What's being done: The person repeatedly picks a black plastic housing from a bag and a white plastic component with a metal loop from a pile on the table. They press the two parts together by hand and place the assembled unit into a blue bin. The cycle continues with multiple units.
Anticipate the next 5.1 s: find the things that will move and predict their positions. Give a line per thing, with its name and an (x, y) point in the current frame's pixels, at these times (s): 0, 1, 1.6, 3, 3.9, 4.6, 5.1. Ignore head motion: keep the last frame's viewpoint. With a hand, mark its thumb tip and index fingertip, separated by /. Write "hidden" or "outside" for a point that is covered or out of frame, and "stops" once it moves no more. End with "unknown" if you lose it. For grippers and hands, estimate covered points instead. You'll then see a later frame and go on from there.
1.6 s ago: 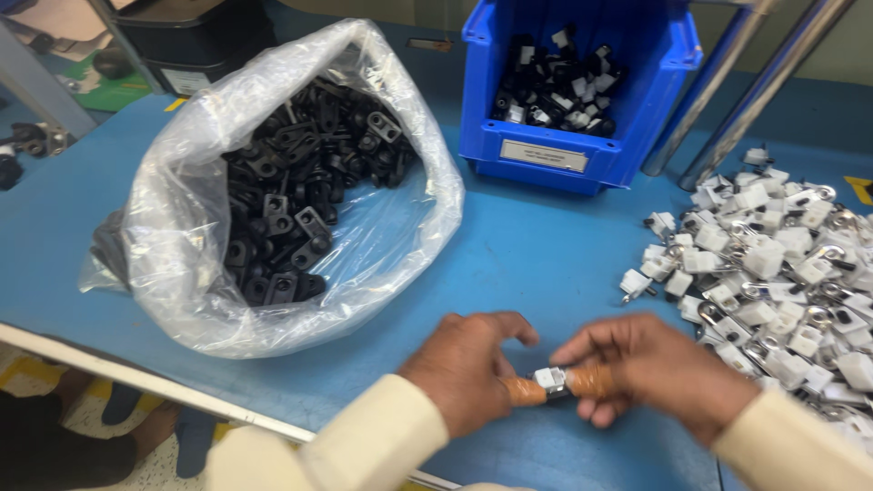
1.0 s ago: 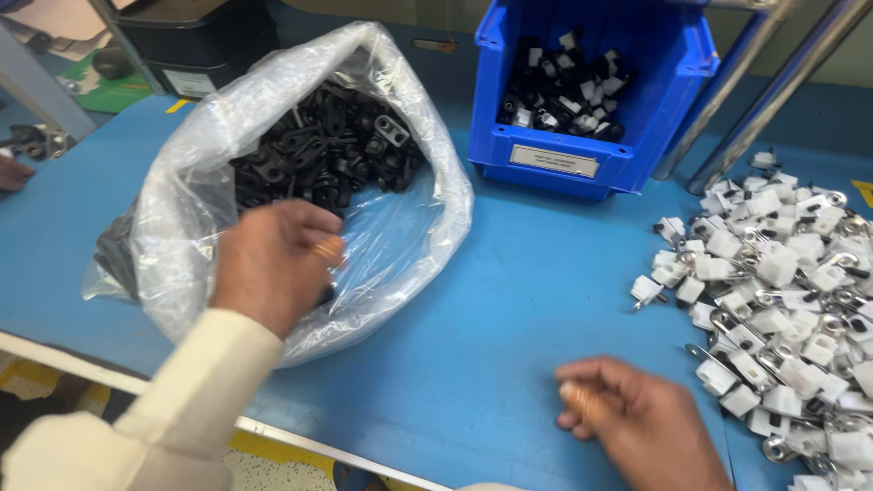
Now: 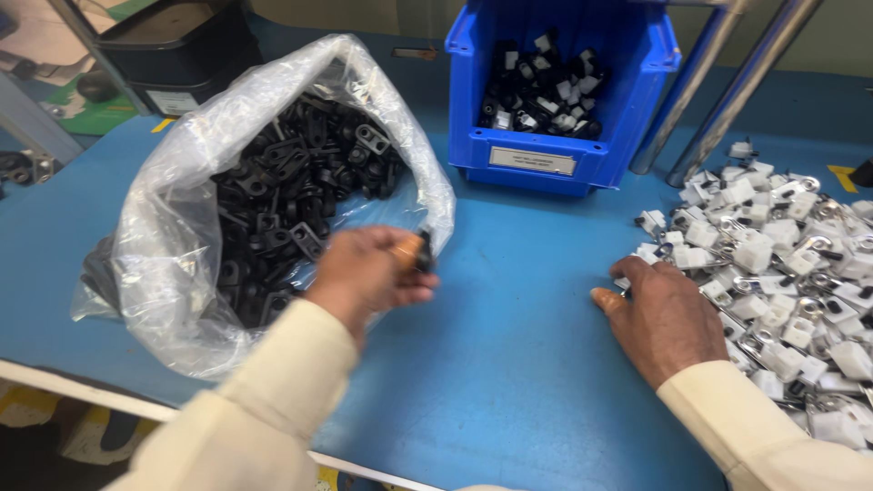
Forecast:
black plastic housing: (424, 251) (500, 333) (517, 361) (574, 361) (553, 347) (549, 334) (558, 356)
white component with metal loop: (623, 285) (580, 308) (590, 310) (587, 336) (564, 347) (564, 328) (563, 327)
left hand: (412, 243)/(421, 242) (501, 337)/(501, 324) (515, 349)/(497, 344) (556, 348)/(550, 357) (538, 331)/(542, 342) (543, 357)/(539, 353) (548, 330)/(543, 339)
right hand: (602, 297)/(623, 274) (568, 318)/(581, 291) (587, 324)/(590, 293) (579, 344)/(590, 320) (561, 362)/(567, 334) (570, 330)/(560, 313) (565, 333)/(560, 313)

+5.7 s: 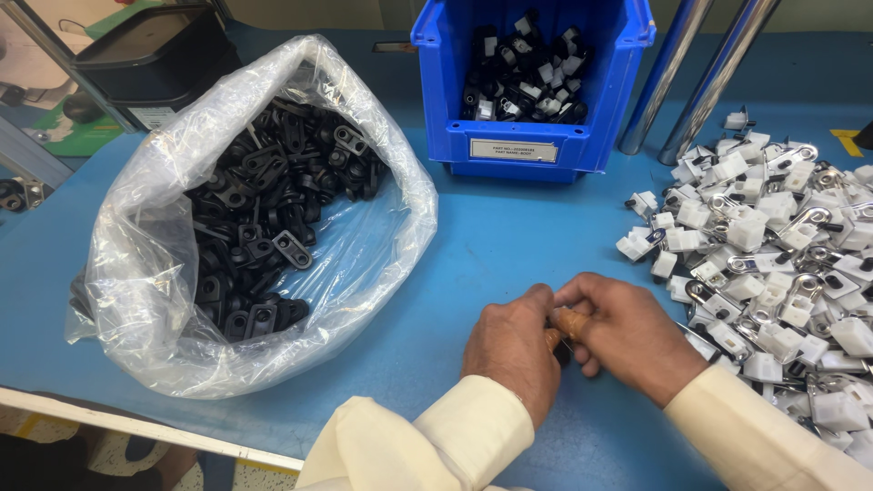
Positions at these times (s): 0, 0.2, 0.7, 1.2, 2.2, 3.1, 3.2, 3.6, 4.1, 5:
black plastic housing: (562, 349) (548, 323) (550, 326) (539, 329) (548, 327) (538, 328) (543, 322) (548, 322) (544, 317) (550, 335)
white component with metal loop: (559, 314) (560, 323) (557, 319) (556, 320) (554, 320) (540, 325) (543, 319) (551, 321) (546, 317) (551, 335)
left hand: (541, 343)/(547, 319) (552, 343)/(535, 326) (567, 332)/(548, 344) (565, 342)/(548, 350) (564, 340)/(548, 308) (545, 345)/(545, 347) (551, 339)/(542, 338) (556, 339)/(549, 305) (553, 337)/(540, 303) (560, 354)/(541, 320)
right hand: (549, 309)/(552, 315) (562, 308)/(560, 318) (562, 311)/(562, 326) (537, 306)/(555, 319) (578, 315)/(573, 348) (568, 328)/(561, 342) (569, 320)/(563, 344) (581, 320)/(570, 329) (573, 332)/(562, 346) (578, 334)/(562, 341)

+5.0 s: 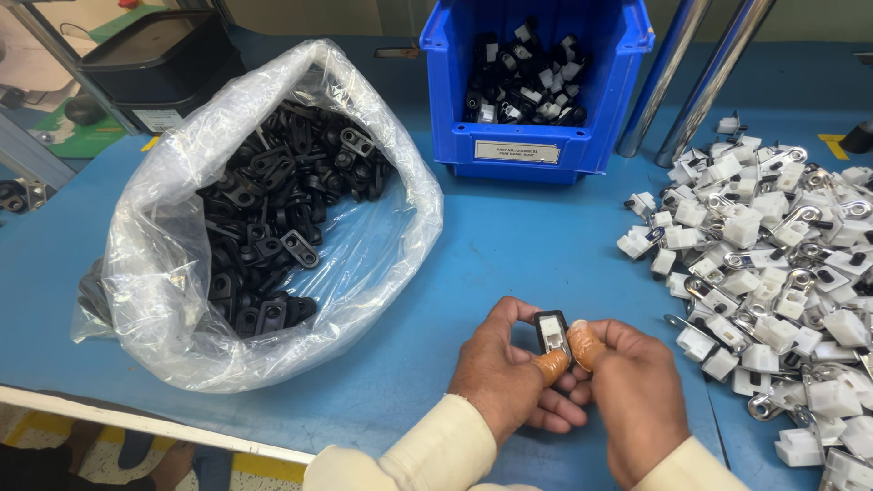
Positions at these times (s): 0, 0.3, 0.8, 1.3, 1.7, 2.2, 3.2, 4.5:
black plastic housing: (551, 334) (550, 327) (570, 325) (562, 325) (560, 340) (577, 344) (586, 350) (578, 365)
white component with metal loop: (552, 334) (550, 327) (572, 325) (564, 324) (559, 337) (582, 339) (590, 346) (578, 366)
left hand: (562, 353)/(542, 320) (547, 358)/(543, 306) (578, 347)/(565, 304) (582, 346)/(552, 314) (567, 351)/(556, 337) (569, 328)/(578, 349) (584, 353)/(583, 360) (600, 375)/(578, 365)
right hand: (579, 333)/(563, 341) (579, 356)/(569, 328) (605, 329)/(593, 344) (605, 335)/(588, 347) (607, 321)/(585, 356) (631, 319)/(605, 342) (624, 328)/(593, 358) (612, 324)/(596, 351)

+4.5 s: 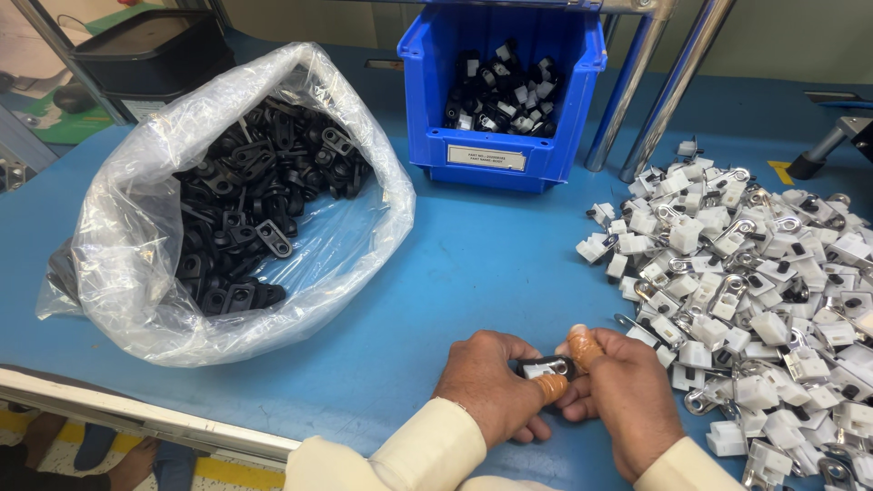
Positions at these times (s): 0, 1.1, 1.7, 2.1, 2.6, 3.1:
black plastic housing: (543, 368) (545, 368) (544, 361) (534, 356) (510, 348) (506, 346)
white component with metal loop: (543, 370) (543, 369) (552, 354) (539, 348) (510, 347) (506, 348)
left hand: (561, 376)/(543, 368) (562, 375)/(543, 375) (551, 378)/(535, 333) (535, 359)/(529, 348) (501, 366)/(491, 347) (491, 348)/(475, 347)
right hand: (578, 330)/(562, 357) (585, 392)/(565, 348) (573, 366)/(565, 350) (569, 351)/(556, 346) (533, 346)/(526, 330) (519, 349)/(509, 333)

